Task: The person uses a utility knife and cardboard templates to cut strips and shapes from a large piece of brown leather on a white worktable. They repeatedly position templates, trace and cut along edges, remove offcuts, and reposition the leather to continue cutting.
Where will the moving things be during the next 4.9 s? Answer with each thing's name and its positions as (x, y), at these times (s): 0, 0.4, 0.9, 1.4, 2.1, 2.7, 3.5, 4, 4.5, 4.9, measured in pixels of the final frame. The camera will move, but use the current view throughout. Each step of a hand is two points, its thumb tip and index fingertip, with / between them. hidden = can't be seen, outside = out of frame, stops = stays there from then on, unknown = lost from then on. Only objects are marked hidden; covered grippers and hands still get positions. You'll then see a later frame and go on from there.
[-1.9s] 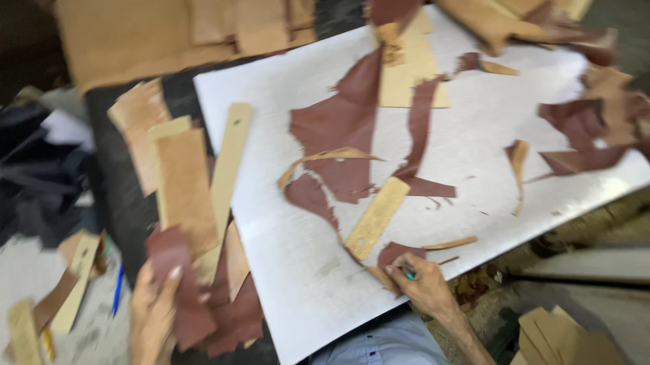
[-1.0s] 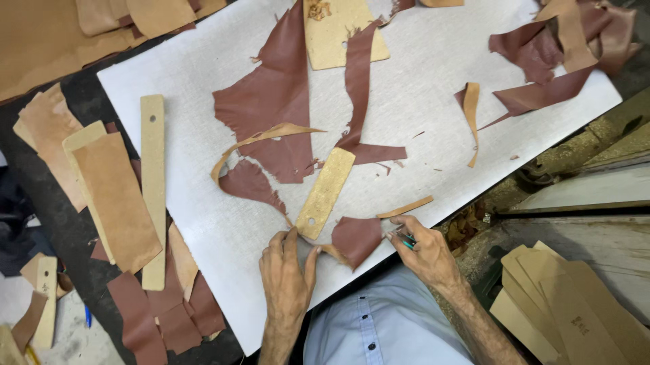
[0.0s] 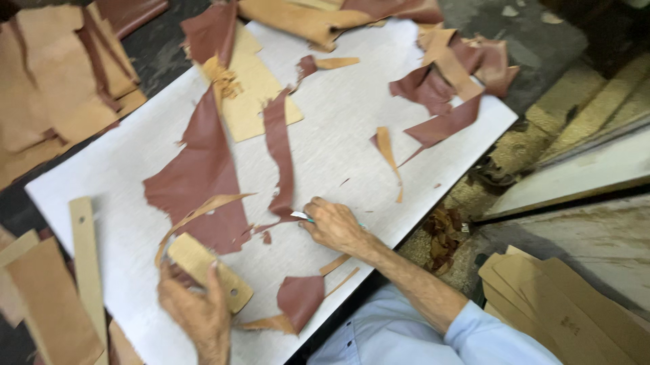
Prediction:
teal utility knife: (306, 218) (320, 284) (326, 284) (335, 276) (369, 315) (293, 307) (328, 298) (399, 167) (396, 152) (360, 195)
short cardboard template: (209, 272) (205, 314) stops
ragged brown leather strip: (279, 152) (299, 193) (293, 226) (315, 269) (327, 300) (282, 305) (205, 290) (303, 235) (306, 239) (306, 240)
curved brown and tan leather offcut: (284, 309) (251, 320) (185, 278) (188, 239) (266, 331) (233, 313) (155, 297) (301, 258) stops
small tapered tan leather scrap: (386, 154) (386, 154) (386, 154) (386, 154) (386, 154) (386, 154) (386, 154) (386, 154) (385, 147) (362, 168)
left hand: (222, 268)/(178, 261) (297, 270)/(277, 250) (290, 302)/(278, 279) (330, 313)/(312, 290) outside (235, 320)/(209, 307) (209, 278)/(193, 269) (333, 292)/(306, 245) (323, 285)/(315, 252) (317, 283)/(313, 255)
right hand: (300, 229)/(310, 221) (307, 297)/(314, 295) (312, 292)/(317, 287) (316, 286)/(319, 255) (349, 327)/(343, 312) (284, 318)/(285, 290) (309, 304)/(309, 300) (383, 170)/(407, 150) (389, 154)/(399, 151) (357, 208)/(361, 204)

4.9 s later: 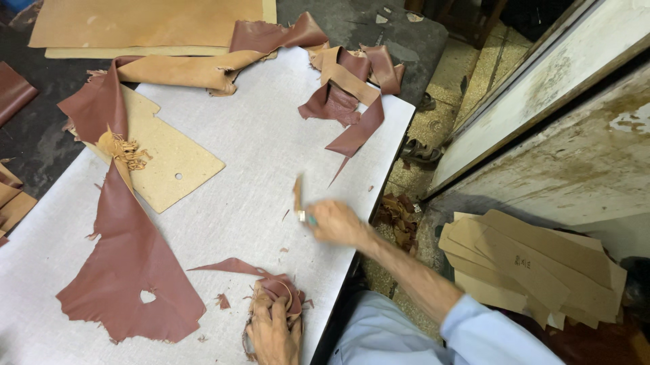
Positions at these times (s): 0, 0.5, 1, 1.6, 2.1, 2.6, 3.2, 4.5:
teal utility knife: (309, 218) (341, 182) (348, 157) (340, 244) (331, 351) (342, 237) (303, 176) (352, 100)
large ragged brown leather hide: (343, 101) (343, 101) (342, 101) (326, 107) (305, 169) (285, 215) (250, 276) (306, 224)
ragged brown leather strip: (269, 284) (366, 301) hidden hidden hidden hidden hidden hidden
curved brown and tan leather offcut: (276, 301) (391, 319) hidden hidden hidden hidden hidden hidden
left hand: (297, 321)/(283, 295) (395, 351)/(375, 310) (329, 343)/(319, 330) (298, 341)/(287, 324) (296, 334)/(297, 317) outside outside (255, 351)/(232, 349)
right hand: (309, 232)/(313, 227) (333, 188)/(344, 164) (341, 157)/(352, 143) (320, 220)/(311, 217) (322, 351)/(312, 342) (331, 233)/(319, 209) (296, 180)/(295, 168) (333, 109)/(333, 107)

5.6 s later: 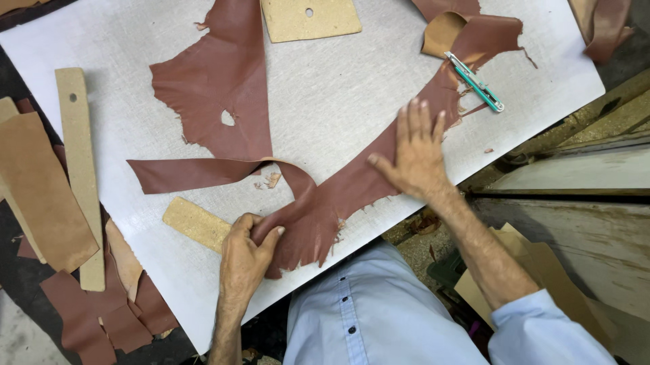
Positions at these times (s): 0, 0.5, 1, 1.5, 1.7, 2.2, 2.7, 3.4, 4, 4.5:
teal utility knife: (475, 82) (475, 82) (475, 82) (475, 82) (475, 82) (460, 70) (470, 90) (505, 61) (490, 55) (485, 135)
large ragged brown leather hide: (381, 167) (382, 167) (383, 156) (393, 160) (391, 157) (381, 158) (382, 158) (377, 158) (382, 159) (397, 153)
left hand: (277, 228)/(265, 227) (256, 220)/(242, 217) (285, 216)/(253, 198) (345, 234)/(298, 200) (331, 234)/(276, 205) (324, 239)/(277, 228) (400, 260)/(381, 256) (405, 235)/(388, 210) (477, 157)/(436, 96) (396, 220)/(354, 176)
right hand: (368, 163)/(401, 110) (300, 278)/(295, 219) (372, 210)/(382, 157) (400, 182)/(410, 130) (412, 168)/(429, 116) (453, 112)/(461, 89) (469, 104)/(472, 84) (481, 59)/(512, 42) (477, 50)/(502, 17) (472, 134)/(479, 116)

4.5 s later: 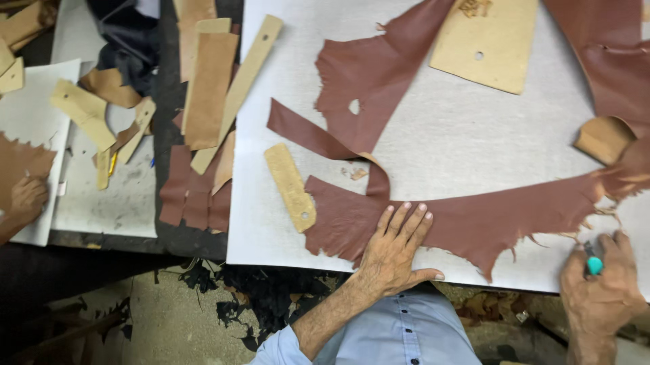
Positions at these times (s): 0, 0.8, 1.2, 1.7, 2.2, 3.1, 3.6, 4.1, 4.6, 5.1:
teal utility knife: (593, 264) (440, 258) (441, 261) (445, 260) (409, 271) (556, 288) (565, 220) (554, 247) (558, 234) (545, 297)
wide labeled cardboard template: (199, 81) (199, 81) (199, 81) (207, 64) (188, 91) (443, 247) (459, 214) (459, 214) (465, 216) (474, 253)
tan rectangular leather piece: (210, 90) (210, 90) (210, 90) (223, 93) (164, 121) (261, 201) (276, 197) (288, 189) (325, 196) (404, 241)
right hand: (579, 255)/(600, 242) (439, 244)/(453, 228) (445, 246)/(456, 235) (449, 243)/(459, 236) (412, 252)/(430, 240) (528, 262)/(522, 252) (544, 215)/(557, 206) (534, 239)/(552, 226) (514, 232)/(560, 227) (538, 269)/(542, 256)

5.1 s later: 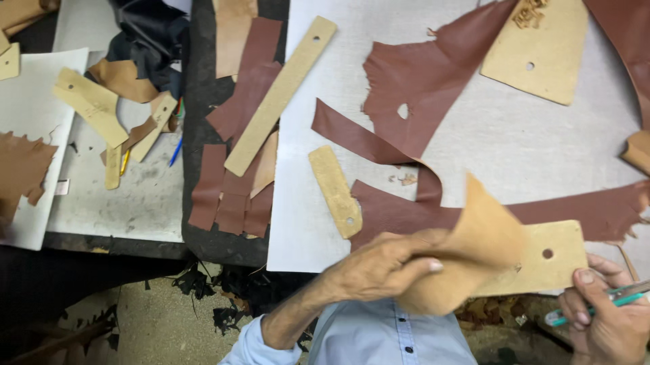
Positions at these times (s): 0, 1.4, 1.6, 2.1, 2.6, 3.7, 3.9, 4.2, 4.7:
teal utility knife: (599, 303) (462, 264) (447, 261) (465, 304) (574, 333) (545, 261) (553, 258) (570, 252) (578, 254)
long narrow cardboard template: (280, 96) (295, 97) (288, 99) (327, 124) (459, 299) (450, 221) (456, 220) (469, 217) (480, 220)
tan rectangular leather piece: (469, 248) (224, 64) stops
left hand: (428, 263)/(443, 236) (281, 120)/(256, 95) (281, 138)/(265, 110) (291, 212)/(280, 170) (383, 320)/(392, 275) (364, 242)/(365, 214) (371, 243)/(371, 218) (384, 243)/(382, 218) (394, 247)/(392, 223)
right hand: (581, 275)/(583, 263) (438, 250)/(441, 250) (429, 250)/(431, 250) (451, 285)/(455, 270) (549, 306)/(548, 295) (548, 259)/(560, 233) (551, 257)/(565, 231) (570, 253)/(580, 224) (578, 254)/(593, 222)

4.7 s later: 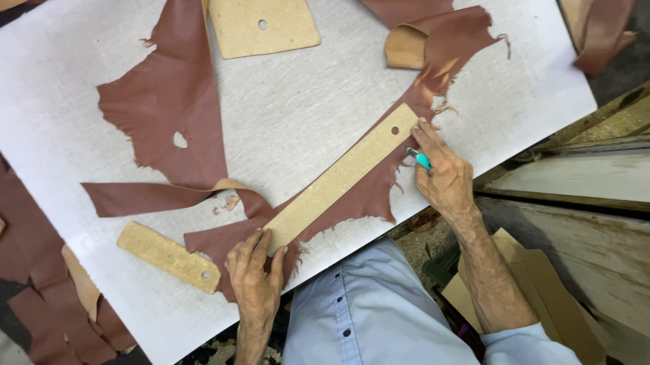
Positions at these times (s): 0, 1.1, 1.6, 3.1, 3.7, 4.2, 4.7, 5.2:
teal utility knife: (422, 160) (422, 156) (426, 157) (457, 214) (330, 243) (346, 243) (415, 146) (416, 147)
long narrow cardboard template: (338, 178) (343, 177) (347, 177) (357, 161) (363, 159) (372, 158) (372, 157) (367, 162)
left hand: (283, 251)/(266, 233) (290, 251)/(275, 234) (294, 252)/(280, 235) (270, 251)/(253, 229) (289, 218)/(301, 196) (296, 218)/(310, 198) (288, 232)/(286, 207) (298, 247)/(271, 228)
right hand: (424, 159)/(416, 127) (424, 156)/(419, 122) (429, 156)/(422, 123) (438, 207)/(451, 201) (325, 245)/(322, 225) (343, 244)/(340, 227) (394, 148)/(405, 121) (384, 154)/(403, 122)

